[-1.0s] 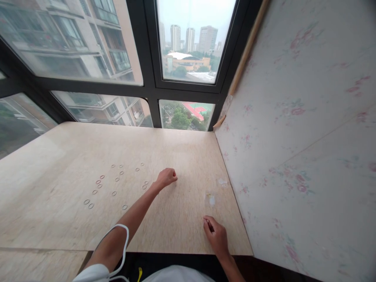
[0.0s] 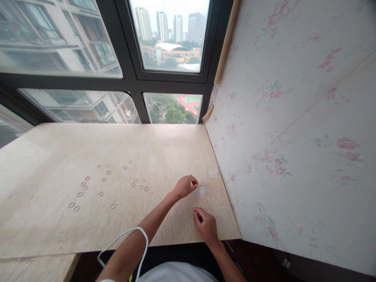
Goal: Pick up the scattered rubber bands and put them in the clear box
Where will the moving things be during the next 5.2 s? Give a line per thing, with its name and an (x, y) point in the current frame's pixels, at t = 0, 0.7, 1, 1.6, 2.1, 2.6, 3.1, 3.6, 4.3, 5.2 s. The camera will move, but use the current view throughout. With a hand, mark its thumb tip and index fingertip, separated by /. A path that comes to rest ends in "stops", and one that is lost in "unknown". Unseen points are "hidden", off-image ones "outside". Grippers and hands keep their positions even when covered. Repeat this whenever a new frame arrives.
thin olive rubber band: (130, 162) (130, 162) (130, 162) (130, 162) (131, 165) (143, 171) (167, 177) (200, 181) hidden hidden
left hand: (196, 185)/(197, 187) (169, 189)/(172, 187) (152, 205)/(159, 201) (142, 206)/(154, 206) (138, 208)/(148, 223) (147, 210)/(139, 225) (149, 210)/(140, 222) (149, 208)/(141, 220) (149, 209)/(141, 222) (68, 200)/(78, 209)
right hand: (196, 213)/(192, 211) (193, 215)/(190, 214) (169, 201)/(167, 195) (127, 169)/(130, 167) (128, 171)/(128, 166) (136, 174)/(139, 174) (162, 172)/(166, 174) (198, 181)/(200, 183) (194, 193)/(194, 193) (176, 211)/(184, 218)

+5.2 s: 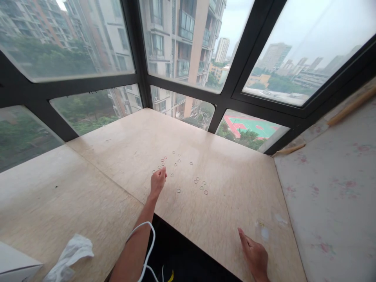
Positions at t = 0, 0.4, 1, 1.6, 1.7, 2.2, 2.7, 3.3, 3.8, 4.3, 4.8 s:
dark rubber band: (159, 166) (159, 166) (159, 166) (160, 166) (159, 167) (161, 167) (184, 172) (260, 210) (277, 228) hidden hidden
left hand: (165, 167)/(166, 177) (158, 168)/(159, 164) (157, 167)/(157, 166) (158, 167)/(158, 169) (158, 166)/(159, 168) (160, 168)/(159, 169) (187, 171)/(184, 171) (266, 211)/(260, 205) (279, 227)/(281, 229) (249, 210)/(250, 211) (207, 209)/(211, 210)
right hand: (240, 232)/(239, 244) (240, 232)/(240, 246) (239, 232)/(243, 251) (239, 233)/(244, 250) (239, 233)/(244, 250) (240, 233)/(245, 251) (243, 234)/(246, 251) (254, 248)/(252, 263) (253, 244)/(252, 260) (253, 245)/(253, 262) (239, 217)/(236, 231)

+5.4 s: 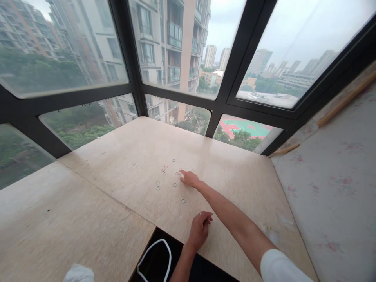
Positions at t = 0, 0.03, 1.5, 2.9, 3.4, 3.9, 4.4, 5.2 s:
dark rubber band: (177, 174) (177, 174) (252, 205) hidden hidden hidden hidden hidden
reddish rubber band: (199, 189) (199, 189) (199, 189) (199, 189) (199, 189) (199, 193) (217, 200) (285, 230)
left hand: (206, 219)/(213, 216) (206, 219)/(213, 216) (214, 216)/(215, 215) (214, 211)/(212, 209) (201, 190)/(201, 186) (201, 193)/(199, 196) (222, 200)/(219, 202) (289, 232)/(289, 233)
right hand: (179, 178)/(180, 173) (179, 178)/(180, 173) (255, 205)/(256, 210) (295, 237)/(288, 238) (295, 252)/(290, 257) (295, 252)/(289, 257) (296, 255)/(290, 260) (305, 256)/(299, 264)

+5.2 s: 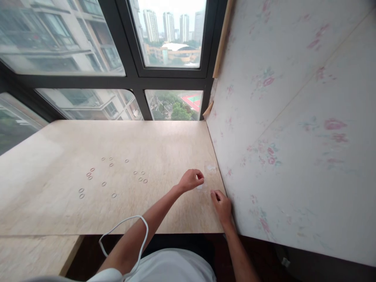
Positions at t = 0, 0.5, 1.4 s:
left hand: (202, 180)/(203, 181) (202, 181)/(203, 184) (179, 180)/(181, 182)

